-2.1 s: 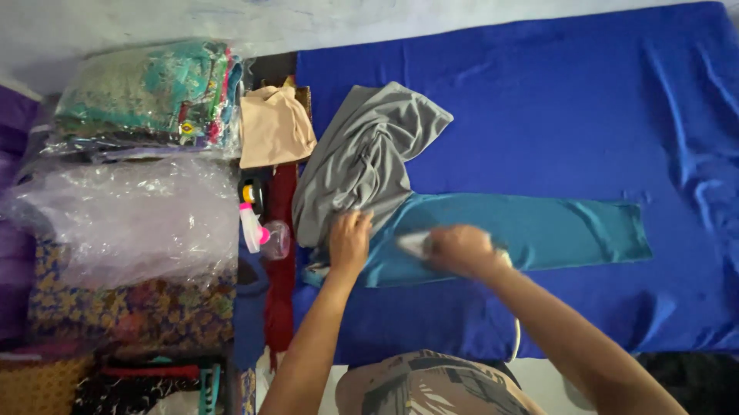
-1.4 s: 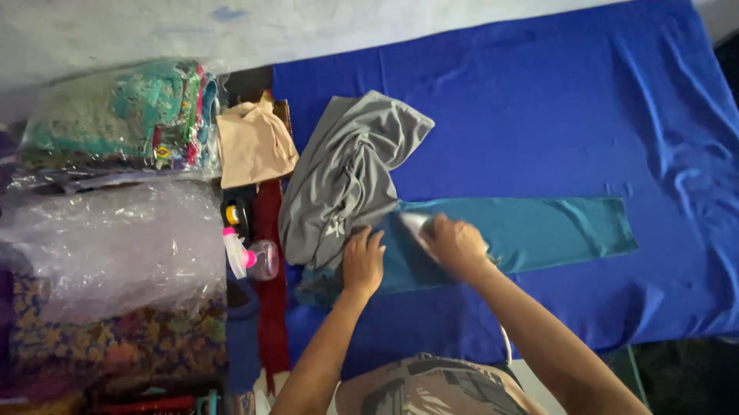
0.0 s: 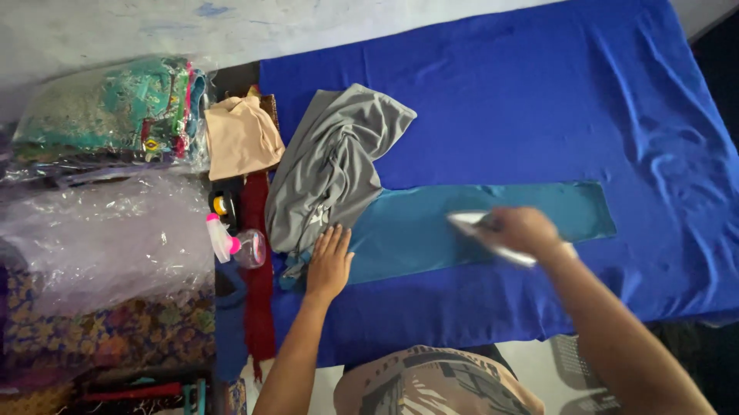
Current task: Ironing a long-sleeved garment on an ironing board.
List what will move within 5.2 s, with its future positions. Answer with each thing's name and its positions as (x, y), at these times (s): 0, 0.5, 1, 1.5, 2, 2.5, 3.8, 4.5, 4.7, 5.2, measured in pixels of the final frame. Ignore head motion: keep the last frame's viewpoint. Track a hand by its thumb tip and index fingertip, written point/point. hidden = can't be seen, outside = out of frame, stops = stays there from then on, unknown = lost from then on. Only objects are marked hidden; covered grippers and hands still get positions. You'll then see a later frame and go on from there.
corded clothes iron: (491, 234) (407, 243) (406, 254) (399, 260) (484, 227) (511, 224) (453, 218) (510, 230) (434, 255) (463, 221)
left hand: (354, 255)/(346, 230) (337, 255)/(339, 235) (332, 288)/(312, 282) (322, 282)/(310, 284) (320, 282)/(307, 286) (319, 282)/(307, 283) (342, 274)/(336, 247) (338, 277)/(331, 250) (333, 275)/(329, 250) (329, 276)/(328, 253)
right hand: (478, 233)/(491, 223) (385, 251)/(398, 241) (387, 262)/(399, 250) (380, 274)/(392, 259) (471, 216)/(479, 211) (497, 217)/(509, 211) (440, 204)/(449, 200) (494, 223)/(506, 218) (414, 263)/(421, 251) (453, 208)/(462, 204)

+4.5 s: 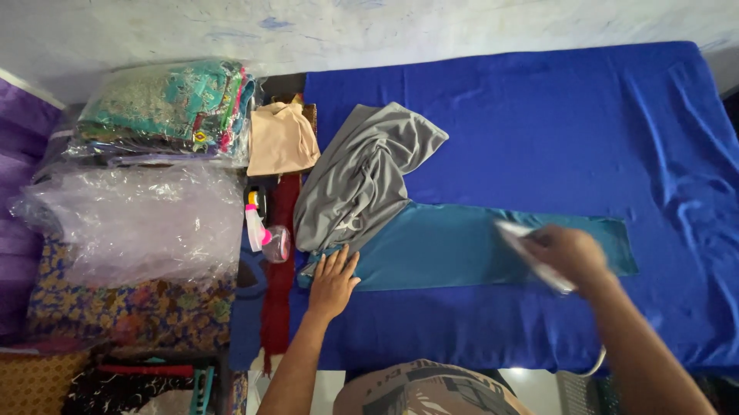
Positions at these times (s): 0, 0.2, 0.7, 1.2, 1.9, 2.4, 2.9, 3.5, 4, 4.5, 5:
corded clothes iron: (537, 255) (458, 269) (489, 241) (615, 253) (390, 279) (493, 234) (598, 246) (602, 254) (539, 248) (397, 269) (451, 239)
left hand: (360, 279)/(356, 252) (355, 277)/(354, 253) (351, 277)/(353, 256) (350, 276)/(354, 255) (334, 264)/(339, 250) (348, 272)/(340, 250) (348, 270)/(342, 249) (343, 263)/(337, 243) (340, 264)/(337, 246) (333, 257)/(334, 246) (347, 271)/(339, 249)
right hand: (521, 245)/(533, 243) (438, 274)/(445, 265) (481, 226)/(490, 224) (611, 228)/(641, 238) (370, 294)/(381, 277) (483, 216)/(491, 213) (595, 221)/(617, 225) (600, 225)/(623, 231) (525, 235)/(539, 233) (374, 278)/(385, 267) (437, 224)/(453, 220)

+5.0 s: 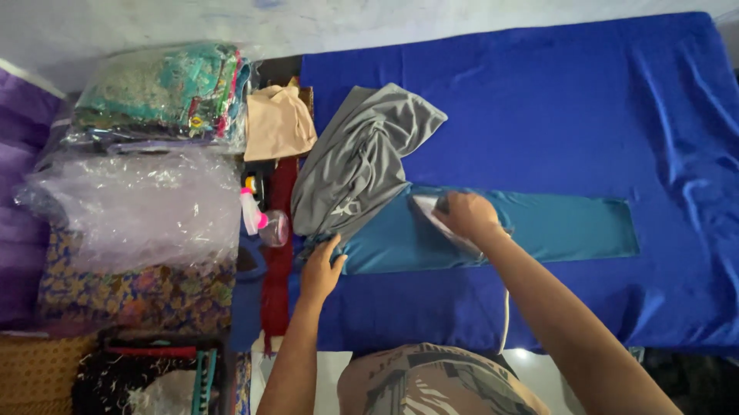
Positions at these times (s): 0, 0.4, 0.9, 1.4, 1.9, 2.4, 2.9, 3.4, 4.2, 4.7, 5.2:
corded clothes iron: (450, 221) (550, 222) (602, 230) (430, 246) (477, 219) (592, 212) (684, 171) (690, 188) (703, 192) stops
left hand: (345, 256)/(337, 234) (345, 252)/(340, 231) (343, 248)/(339, 228) (333, 247)/(336, 232) (343, 254)/(337, 231) (345, 253)/(340, 232) (348, 256)/(342, 236) (400, 245)/(388, 223) (444, 257)/(435, 234) (385, 284)/(375, 254) (355, 269)/(355, 264)
right hand: (435, 207)/(452, 202) (543, 199)/(552, 198) (595, 207)/(609, 207) (408, 256)/(417, 243) (465, 205)/(476, 208) (594, 179)/(617, 197) (704, 179)/(710, 179) (690, 201)/(694, 202) (684, 206)/(687, 213) (616, 267)/(629, 260) (609, 265)/(607, 256)

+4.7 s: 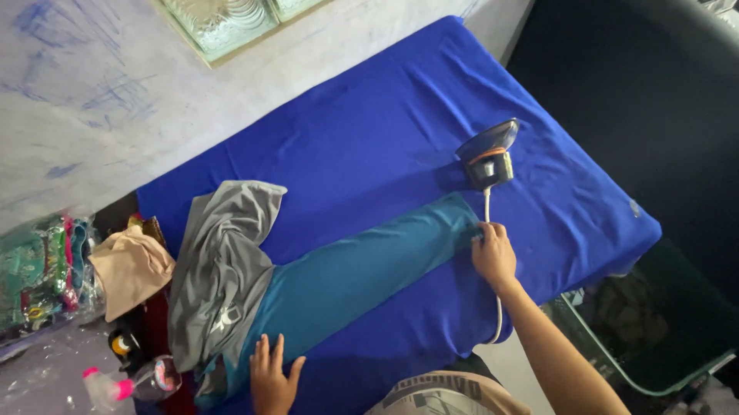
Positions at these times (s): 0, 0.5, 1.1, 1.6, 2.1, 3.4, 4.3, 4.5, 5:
corded clothes iron: (487, 156) (487, 156) (487, 156) (487, 156) (487, 156) (487, 156) (487, 156) (487, 156) (493, 132)
gray and teal long-sleeved shirt: (275, 285) (278, 283) (290, 275) (284, 323) (278, 290) (281, 260) (285, 249) stops
left hand: (302, 355)/(279, 333) (266, 358)/(264, 352) (283, 261)/(284, 258) (277, 338)/(284, 338) (311, 262)/(314, 253) (245, 208)/(242, 210) (373, 229)/(363, 209) (380, 231)/(365, 203) (383, 238)/(366, 216)
right hand: (477, 235)/(483, 224) (471, 236)/(466, 229) (465, 235)/(464, 231) (462, 242)/(460, 237) (449, 240)/(449, 235) (461, 216)/(488, 210) (423, 226)/(430, 201) (456, 217)/(469, 197) (500, 152)/(512, 152)

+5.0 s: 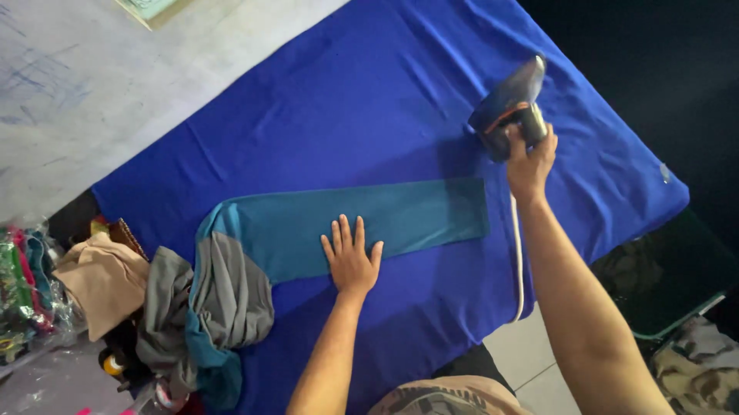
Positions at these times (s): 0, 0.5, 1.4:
corded clothes iron: (510, 113) (423, 225) (452, 227)
left hand: (380, 242)/(357, 218) (373, 244)/(355, 221) (317, 291)/(290, 268)
right hand: (515, 132)/(530, 130) (411, 218)/(430, 220) (449, 200)/(476, 201)

